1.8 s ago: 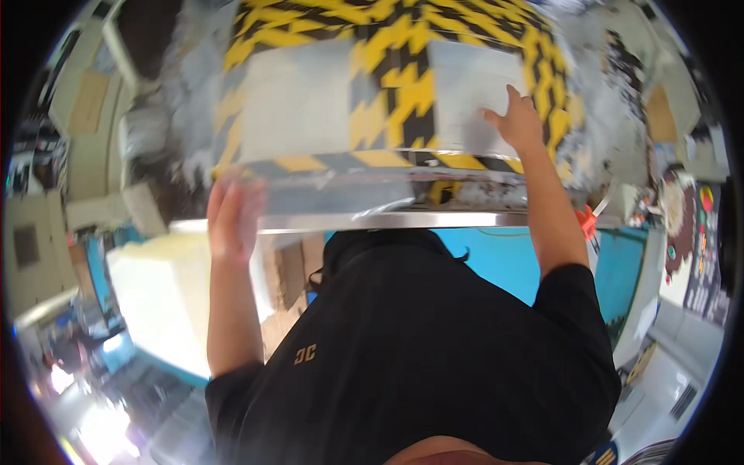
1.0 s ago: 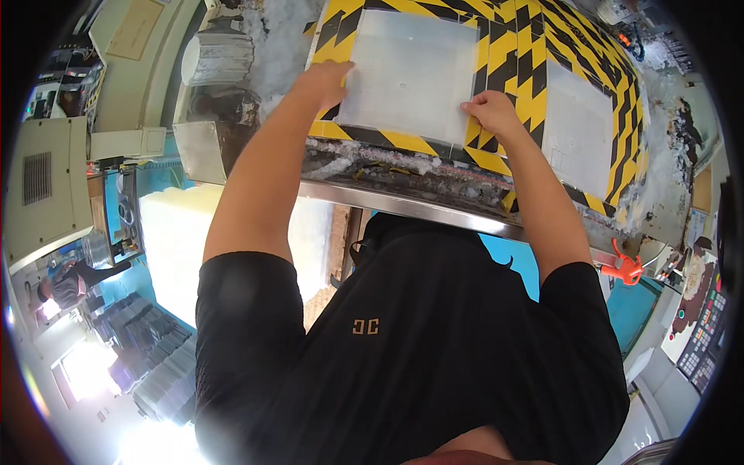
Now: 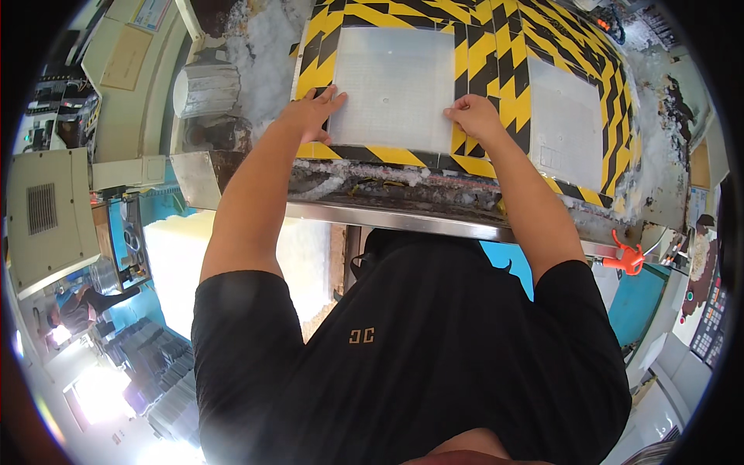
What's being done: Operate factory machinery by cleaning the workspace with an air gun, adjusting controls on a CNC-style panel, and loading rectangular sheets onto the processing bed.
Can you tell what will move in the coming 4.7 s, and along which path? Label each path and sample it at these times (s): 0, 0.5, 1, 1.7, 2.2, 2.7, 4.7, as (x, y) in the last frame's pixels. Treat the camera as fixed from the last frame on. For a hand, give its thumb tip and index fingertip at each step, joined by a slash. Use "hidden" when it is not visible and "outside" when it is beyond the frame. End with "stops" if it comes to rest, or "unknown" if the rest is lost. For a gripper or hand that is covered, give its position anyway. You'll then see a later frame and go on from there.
translucent rectangular plastic sheet: (392, 91) (394, 90) (393, 90) (396, 87) (408, 85) stops
left hand: (323, 140)/(345, 94) (319, 138)/(343, 93) (319, 138)/(341, 94) (313, 139)/(338, 94) (318, 139)/(343, 95) (315, 131)/(330, 92) (500, 201)/(498, 157)
right hand: (448, 111)/(456, 114) (442, 109)/(453, 112) (491, 138)/(499, 130) (440, 125)/(455, 97) (497, 155)/(504, 123) (669, 249)/(669, 247) (613, 262)/(623, 256)

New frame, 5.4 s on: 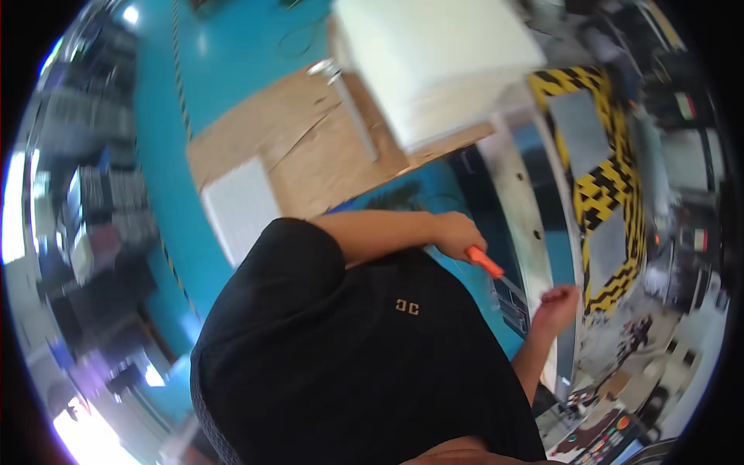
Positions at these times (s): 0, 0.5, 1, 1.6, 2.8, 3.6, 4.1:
orange air gun: (482, 259) (432, 247) (396, 329) (423, 363) (382, 352) (355, 362) (364, 353)
clear sheet with grid cutouts: (242, 209) (242, 209) (242, 209) (254, 218) (247, 210) (244, 227) (242, 204)
left hand: (473, 262)/(481, 251) (402, 275)/(415, 248) (260, 286)/(262, 277) (242, 252)/(227, 248) (186, 232)/(199, 220) (152, 261)/(163, 257) (223, 261)/(225, 248)
right hand: (572, 286)/(562, 290) (413, 270)/(426, 240) (368, 354)/(374, 346) (405, 368)/(409, 372) (358, 357)/(365, 357) (338, 369)/(343, 369) (350, 366)/(355, 366)

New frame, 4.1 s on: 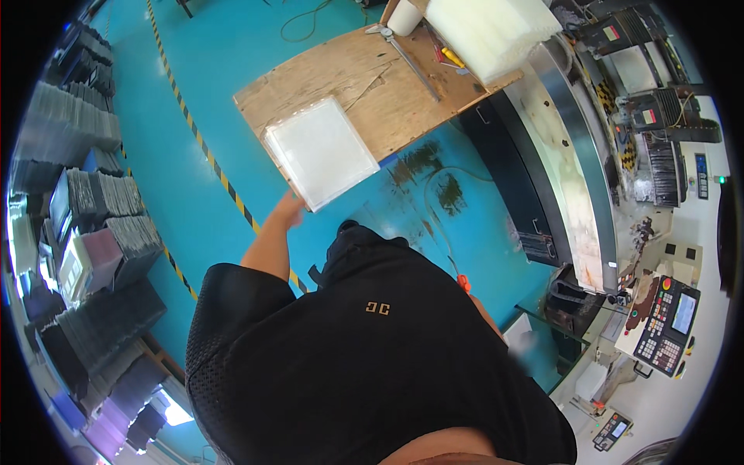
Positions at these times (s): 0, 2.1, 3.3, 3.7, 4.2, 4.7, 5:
orange air gun: (464, 284) (636, 225) stops
translucent rectangular plastic sheet: (502, 17) (502, 17) outside (568, 27) (604, 153) (628, 143) (632, 133)
left hand: (318, 193)/(312, 184) (564, 25)/(560, 13) outside (584, 43)/(580, 34) (637, 151)/(632, 140) (643, 179)/(650, 166) (642, 173)/(648, 164)
right hand: (458, 297)/(458, 300) (513, 277)/(510, 282) (515, 247)/(512, 249) (570, 186)/(565, 186) (592, 187)/(591, 188) (601, 159)/(597, 150) (605, 145)/(600, 135)

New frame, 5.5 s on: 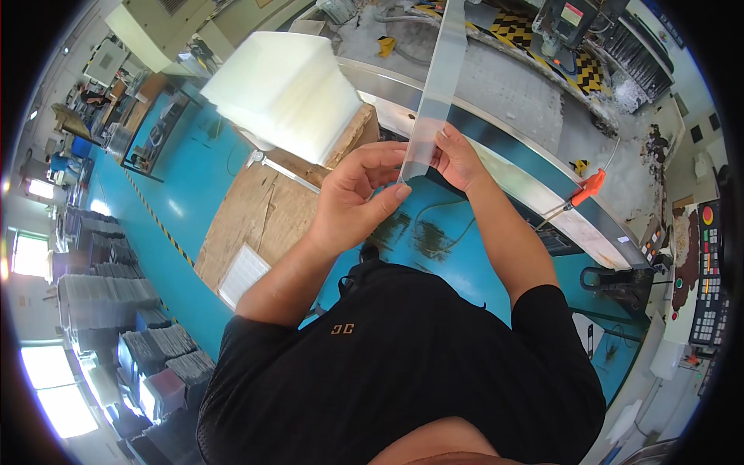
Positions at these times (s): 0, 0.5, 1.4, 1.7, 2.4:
translucent rectangular plastic sheet: (437, 87) (452, 92) (392, 113) (259, 36) (245, 70)
left hand: (400, 191)/(403, 155) (409, 189)/(412, 155) (326, 167)/(333, 135) (207, 87)/(211, 70) (257, 97)/(261, 97)
right hand: (436, 131)/(429, 123) (447, 130)/(440, 119) (490, 161)/(479, 148) (476, 276)/(483, 271) (470, 305)/(469, 316)

